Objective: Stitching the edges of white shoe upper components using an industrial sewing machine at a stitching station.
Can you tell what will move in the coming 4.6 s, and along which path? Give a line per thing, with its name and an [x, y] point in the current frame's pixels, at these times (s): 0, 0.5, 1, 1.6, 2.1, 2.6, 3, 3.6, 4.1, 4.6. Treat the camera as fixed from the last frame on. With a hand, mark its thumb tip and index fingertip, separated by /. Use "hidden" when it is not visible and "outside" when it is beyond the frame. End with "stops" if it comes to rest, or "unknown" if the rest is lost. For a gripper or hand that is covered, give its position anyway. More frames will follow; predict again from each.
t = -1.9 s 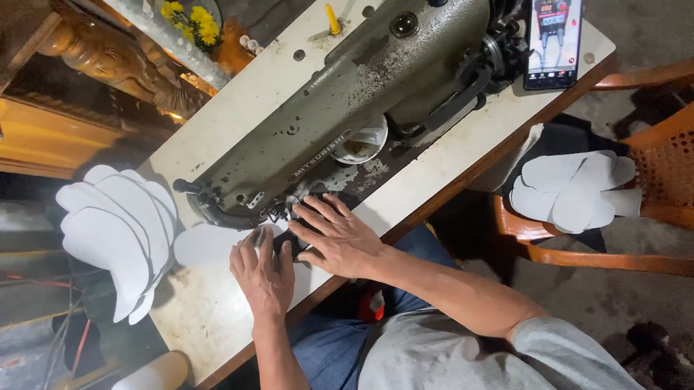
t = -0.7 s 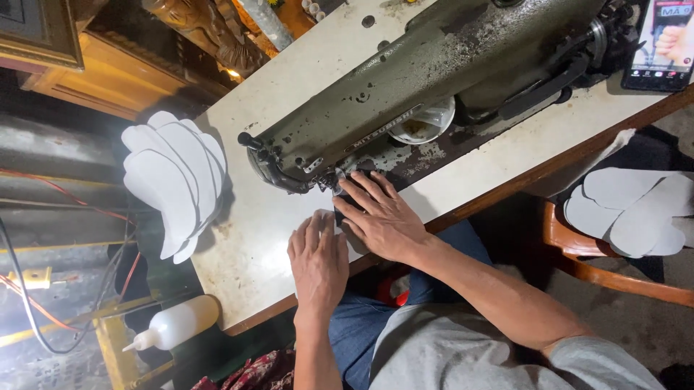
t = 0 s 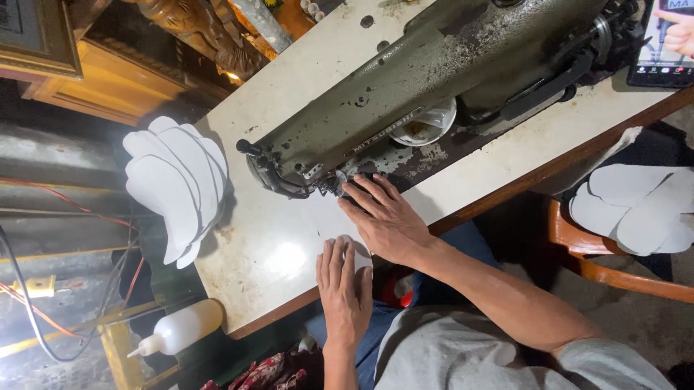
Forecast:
white insole-shaped fabric piece: [338, 224] [336, 232] [335, 227] [336, 224] [332, 217] [334, 210] [333, 207] [331, 204] stops
left hand: [368, 270]/[352, 244] [354, 284]/[341, 260] [352, 280]/[341, 257] [350, 274]/[340, 253] [348, 269]/[337, 248] [344, 254]/[331, 236] [347, 250]/[332, 231] [341, 242]/[327, 224] [341, 237]/[321, 214] [338, 231]/[319, 206]

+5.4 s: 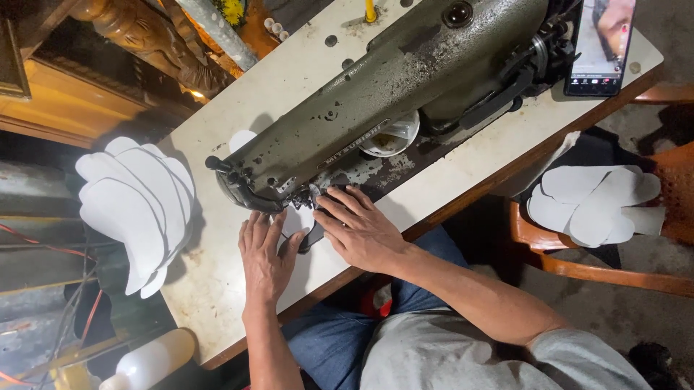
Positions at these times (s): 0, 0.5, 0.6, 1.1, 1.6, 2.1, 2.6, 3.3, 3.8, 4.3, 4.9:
white insole-shaped fabric piece: [293, 214] [291, 214] [290, 215] [287, 213] [224, 197] [248, 243] [274, 240] [291, 239] [305, 241] stops
left hand: [303, 233]/[286, 212] [301, 231]/[284, 212] [299, 230]/[283, 209] [297, 226]/[280, 207] [300, 228]/[282, 214] [308, 238]/[290, 221] [308, 249]/[284, 230] [326, 293]/[302, 272] [342, 297]/[332, 278] [340, 295]/[321, 275] [334, 291]/[315, 276]
right hand: [325, 232]/[313, 213] [325, 233]/[312, 214] [325, 233]/[312, 215] [325, 233]/[312, 216] [322, 233]/[308, 217] [323, 234]/[309, 217] [323, 235]/[311, 213] [428, 261]/[430, 262] [540, 213]/[549, 202] [580, 223]/[612, 224] [586, 234]/[621, 236]

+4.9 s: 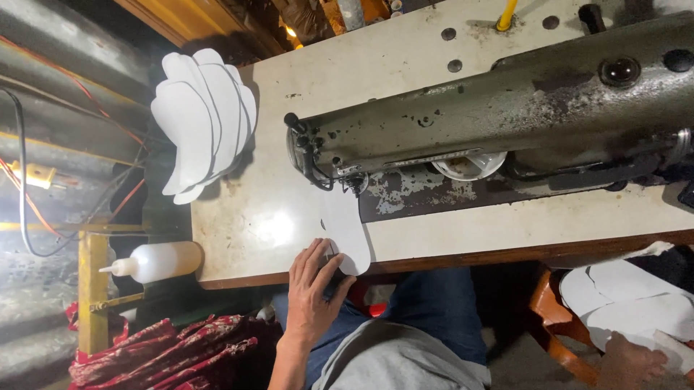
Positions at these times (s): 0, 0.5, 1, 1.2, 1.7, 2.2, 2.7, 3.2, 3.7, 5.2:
white insole-shaped fabric piece: [342, 219] [343, 211] [343, 208] [343, 206] [344, 202] [347, 193] [350, 190] [345, 192] [337, 190] [317, 131]
white insole-shaped fabric piece: [640, 320] [636, 316] [633, 315] [632, 315] [632, 314] [646, 314] [648, 308] [621, 308] [578, 290] [295, 270]
left hand: [352, 277]/[342, 256] [364, 265]/[342, 252] [365, 255]/[344, 238] [361, 254]/[343, 238] [353, 247]/[344, 231] [336, 234]/[338, 218] [340, 232]/[342, 213] [340, 227]/[342, 212] [337, 221]/[338, 206] [334, 219]/[345, 196]
right hand: [616, 336]/[655, 356] [628, 347]/[637, 363] [587, 319]/[634, 345] [589, 322]/[635, 345] [590, 315]/[626, 329] [575, 306]/[604, 299] [580, 298]/[600, 296] [624, 315]/[628, 302] [586, 285]/[604, 277] [367, 249]/[350, 235]

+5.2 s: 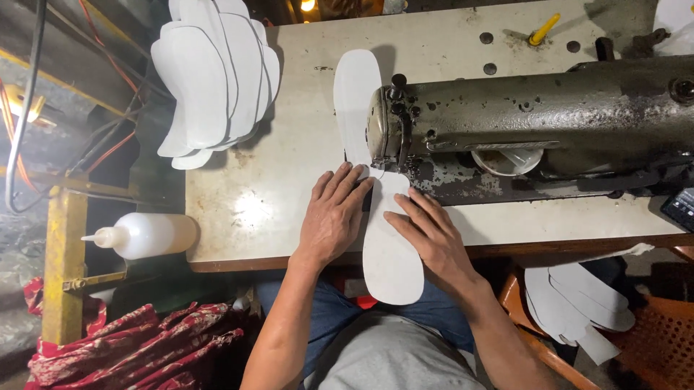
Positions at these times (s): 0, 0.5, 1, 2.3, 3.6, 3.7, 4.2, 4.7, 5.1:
white insole-shaped fabric piece: [356, 108] [352, 104] [349, 99] [318, 104] [253, 85] stops
white insole-shaped fabric piece: [390, 241] [384, 235] [377, 234] [379, 215] [382, 206] [382, 206] [382, 200] [381, 194] [381, 190]
left hand: [359, 202]/[374, 179] [357, 187]/[368, 170] [361, 180]/[363, 161] [316, 152]/[294, 127] [393, 256]/[377, 216] [394, 258]/[377, 215] [396, 258]/[376, 211] [392, 250]/[372, 194] [388, 246]/[370, 183]
right hand: [402, 233]/[386, 218] [390, 230]/[369, 216] [390, 224]/[369, 205] [414, 223]/[387, 200] [408, 220]/[387, 201] [407, 220]/[387, 201] [403, 217]/[390, 199] [393, 225]/[393, 200] [395, 223]/[397, 206]

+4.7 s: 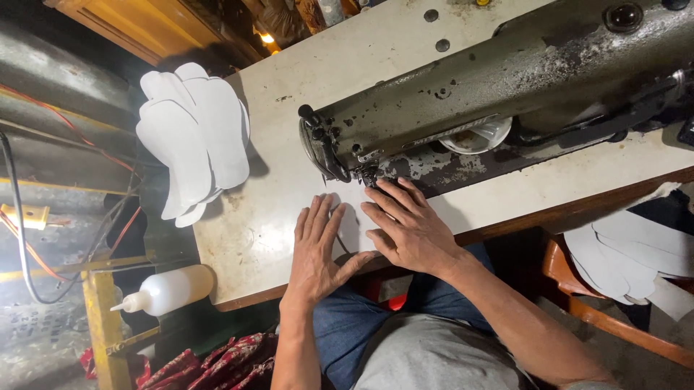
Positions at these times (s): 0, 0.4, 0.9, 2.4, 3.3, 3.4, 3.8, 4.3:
white insole-shaped fabric piece: [350, 204] [351, 200] [349, 194] [352, 187] [339, 186] [339, 186] [339, 186] [298, 155]
left hand: [376, 255]/[345, 205] [373, 251]/[341, 194] [366, 241]/[336, 185] [352, 217]/[332, 180] [351, 205]/[332, 163] [352, 205]/[331, 162] [354, 201]/[330, 161] [344, 201]/[328, 175]
right hand: [367, 231]/[362, 207] [368, 229]/[367, 212] [369, 226]/[370, 215] [366, 237]/[367, 200] [356, 238]/[358, 197] [355, 234]/[357, 197] [357, 225]/[355, 196] [358, 220]/[354, 196]

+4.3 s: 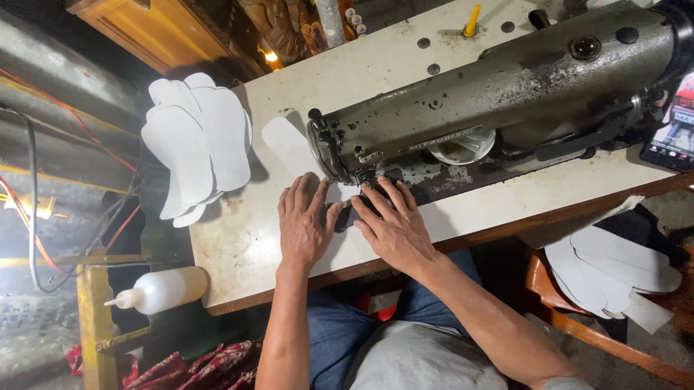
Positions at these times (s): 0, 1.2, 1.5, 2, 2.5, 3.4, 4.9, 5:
white insole-shaped fabric piece: [300, 159] [297, 206] [302, 216] [320, 218] [335, 230] [345, 221] [346, 207] [347, 206]
left hand: [341, 204]/[327, 180] [336, 223]/[317, 205] [340, 232]/[323, 212] [335, 264]/[316, 243] [348, 286]/[336, 269] [364, 280]/[353, 264] [364, 259]/[344, 220] [363, 257]/[344, 219]

